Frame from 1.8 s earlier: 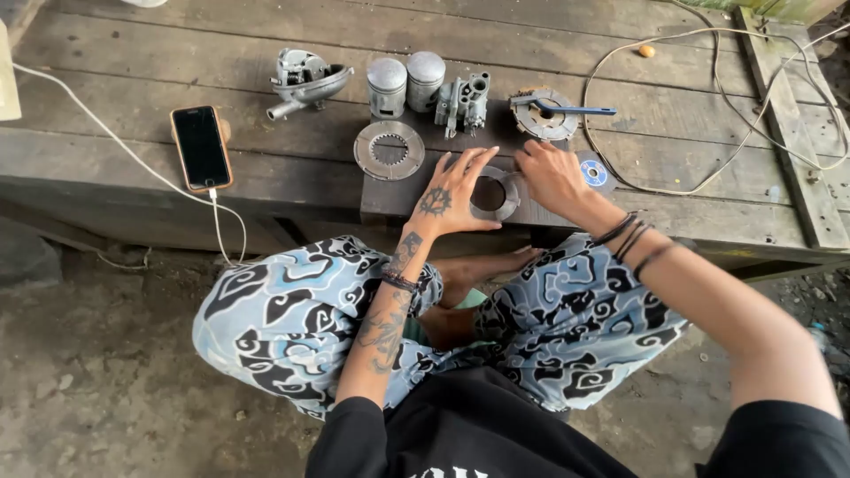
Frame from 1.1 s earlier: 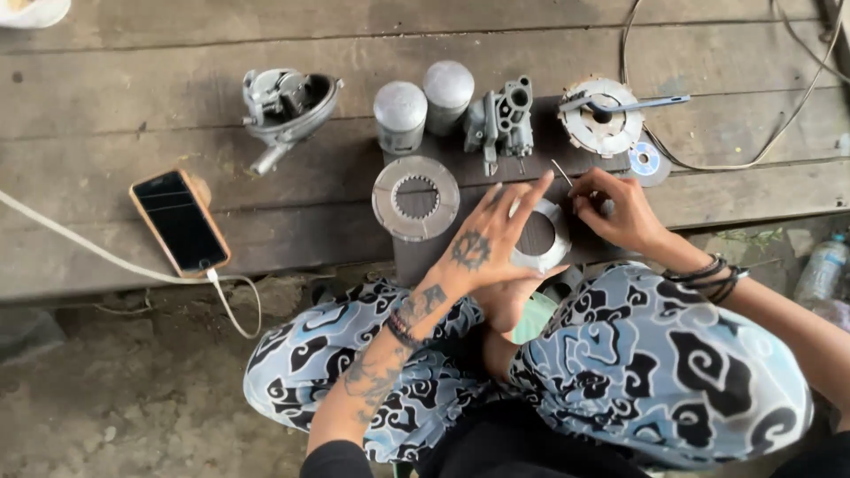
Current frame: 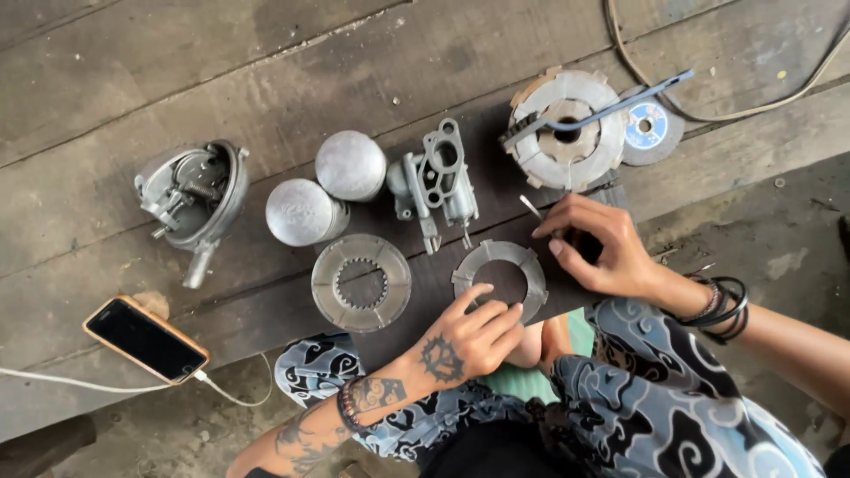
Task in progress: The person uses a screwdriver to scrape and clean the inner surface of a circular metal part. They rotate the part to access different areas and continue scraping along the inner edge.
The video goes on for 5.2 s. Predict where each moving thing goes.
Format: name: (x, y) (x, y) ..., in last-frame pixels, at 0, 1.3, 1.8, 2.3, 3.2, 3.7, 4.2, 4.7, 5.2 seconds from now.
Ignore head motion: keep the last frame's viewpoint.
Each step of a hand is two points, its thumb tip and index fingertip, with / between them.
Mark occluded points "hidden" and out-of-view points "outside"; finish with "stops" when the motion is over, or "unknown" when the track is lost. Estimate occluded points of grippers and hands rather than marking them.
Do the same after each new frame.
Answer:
screwdriver with clear blue handle: (547, 220) (604, 390) (638, 341) (617, 338) (608, 332) (616, 347) (622, 335) (615, 340) (614, 341)
silver clutch ring with outer tabs: (499, 283) (499, 283) (513, 342) (512, 343) (511, 336) (513, 342) stops
left hand: (524, 329)/(521, 321) (539, 402)/(547, 420) (565, 409)/(567, 410) (562, 427)/(564, 422) (582, 400)/(575, 411) (568, 418)/(573, 418) (566, 418)/(568, 423) (566, 422)/(572, 420) (567, 421)/(566, 423)
right hand: (551, 240)/(539, 232) (601, 359)/(587, 339) (586, 341)/(565, 321) (558, 330)/(551, 326) (547, 319)/(540, 326) (562, 343)/(556, 338) (566, 331)/(564, 338) (559, 333)/(557, 335) (560, 332)/(555, 330)

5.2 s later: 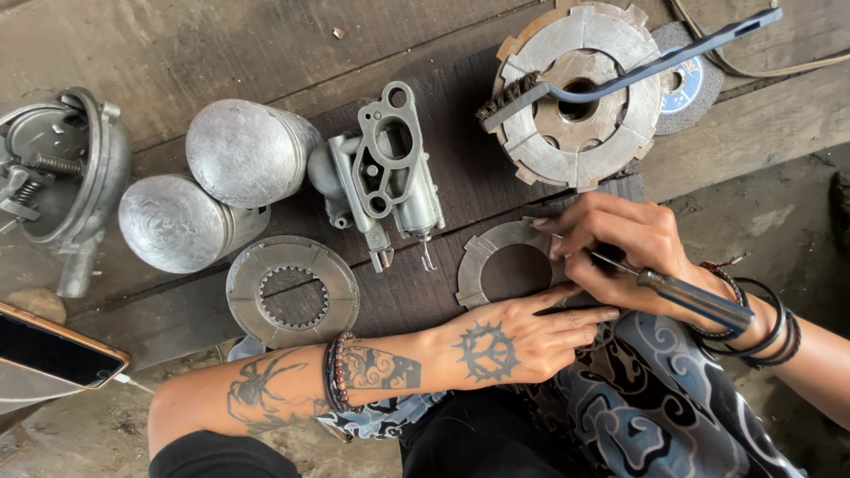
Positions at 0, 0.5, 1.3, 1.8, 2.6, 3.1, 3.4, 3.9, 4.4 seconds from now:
left hand: (562, 345)/(560, 344) (565, 345)/(569, 341) (584, 347)/(564, 345) (508, 325)/(518, 229) (499, 325)/(497, 214) (495, 328)/(501, 219) (496, 331)/(505, 227) stops
right hand: (574, 256)/(570, 255) (566, 264)/(575, 269) (564, 242)/(555, 259) (562, 252)/(554, 247) (560, 266)/(552, 263) (561, 265)/(555, 264) (565, 267)/(562, 264) (558, 272)/(563, 271) (560, 275)/(560, 268)

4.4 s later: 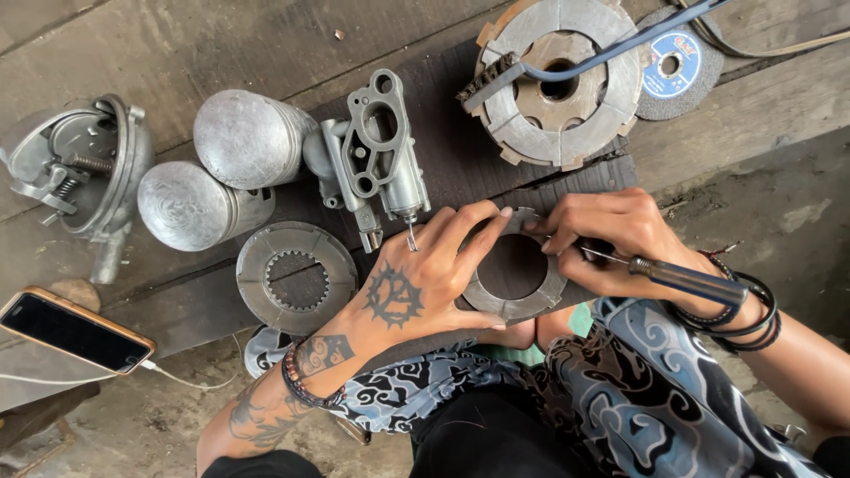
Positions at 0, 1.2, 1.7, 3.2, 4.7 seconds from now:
screwdriver with clear blue handle: (636, 266) (637, 263) (649, 248) (607, 302) (608, 303)
right hand: (563, 260)/(561, 252) (564, 256)/(563, 251) (574, 237)/(575, 240) (549, 254)/(551, 253) (553, 260)/(551, 256)

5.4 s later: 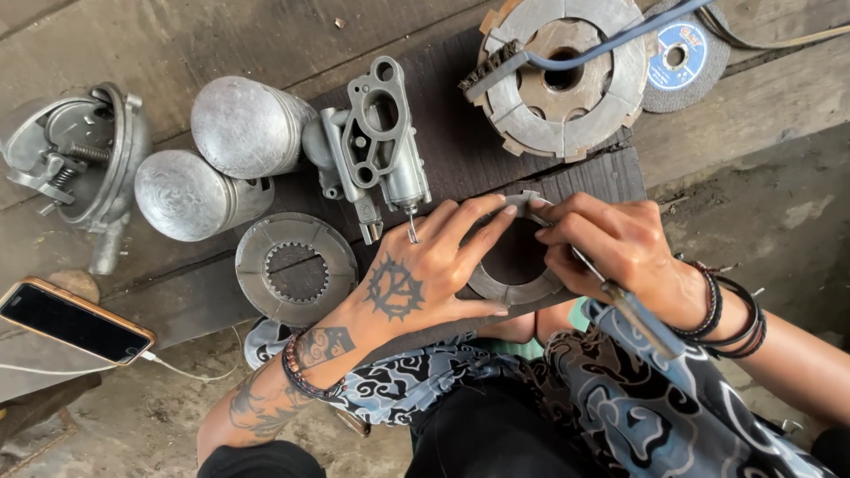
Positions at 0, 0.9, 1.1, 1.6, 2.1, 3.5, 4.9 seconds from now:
screwdriver with clear blue handle: (610, 288) (614, 291) (611, 292) (615, 286) (617, 280) (616, 283) (659, 306)
right hand: (555, 241)/(554, 238) (554, 249)/(554, 246) (552, 248)/(554, 246) (553, 241)/(557, 244) (556, 234)/(559, 236) (551, 234)/(560, 245) (614, 250)/(590, 236)

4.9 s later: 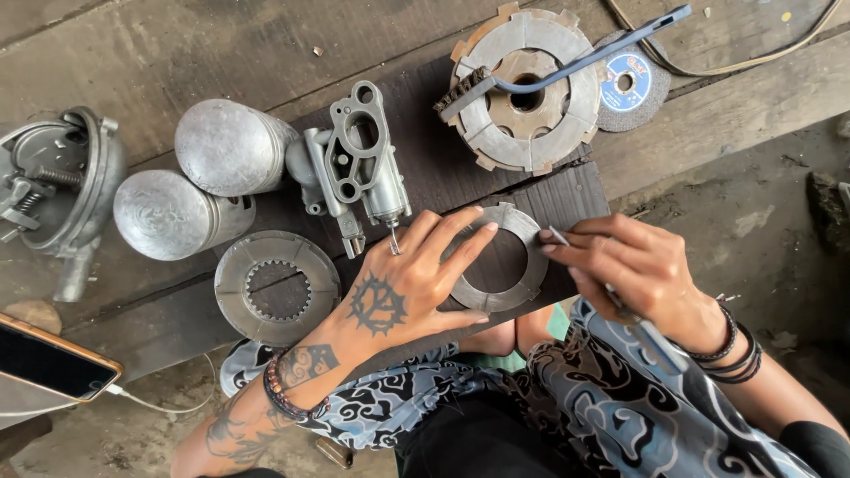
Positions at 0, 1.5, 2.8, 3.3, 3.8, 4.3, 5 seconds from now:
screwdriver with clear blue handle: (622, 308) (610, 282) (393, 355) (419, 374) (680, 300) (638, 255) (603, 305)
brownish grooved clutch ring: (278, 288) (278, 288) (243, 291) (279, 310) stops
left hand: (481, 316)/(492, 220) (565, 349)/(558, 354) (616, 387)/(608, 387) (623, 348)/(615, 352) (599, 355)/(585, 366) (610, 397)/(590, 376) (578, 385)/(569, 380)
right hand: (578, 258)/(555, 245) (546, 279)/(536, 256) (380, 323)/(295, 306) (394, 358)/(328, 330) (617, 240)/(607, 254) (553, 260)/(541, 251) (531, 275)/(521, 259)

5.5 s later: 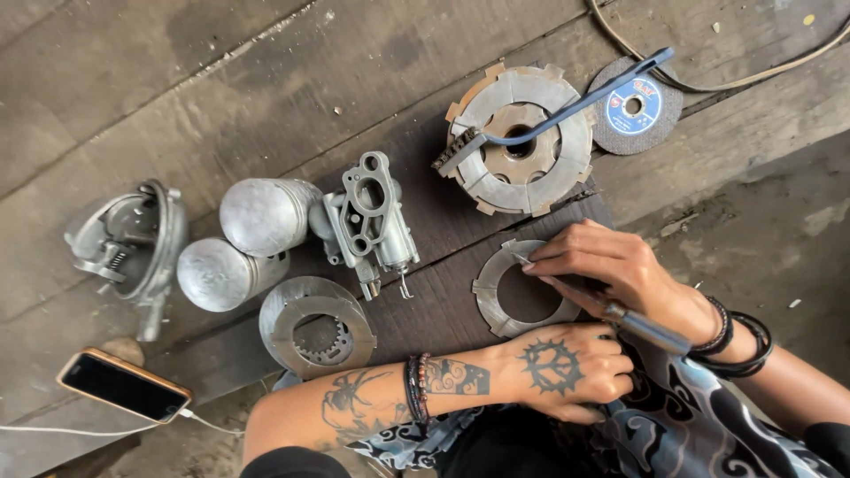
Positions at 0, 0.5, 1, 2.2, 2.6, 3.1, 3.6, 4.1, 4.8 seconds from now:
screwdriver with clear blue handle: (610, 309) (623, 290) (621, 282) (630, 320) (682, 349) (669, 338) (658, 338) (670, 324) (709, 308)
silver clutch ring with outer tabs: (529, 292) (529, 292) (529, 292) (529, 292) (568, 289) (560, 288) (560, 287) (564, 283) (564, 273)
left hand: (593, 410)/(605, 385) (613, 418)/(627, 390) (616, 415)/(625, 391) (633, 395)/(634, 399) (560, 284)/(544, 256) (543, 262)/(539, 256) (548, 259)/(544, 254) (548, 250)/(544, 234) (556, 250)/(544, 226)
right hand: (554, 282)/(536, 272) (563, 273)/(546, 263) (556, 270)/(545, 265) (576, 288)/(598, 285) (627, 302)/(649, 312) (611, 308)/(630, 308) (600, 303)/(615, 309) (611, 286)/(631, 294) (642, 262)/(671, 269)

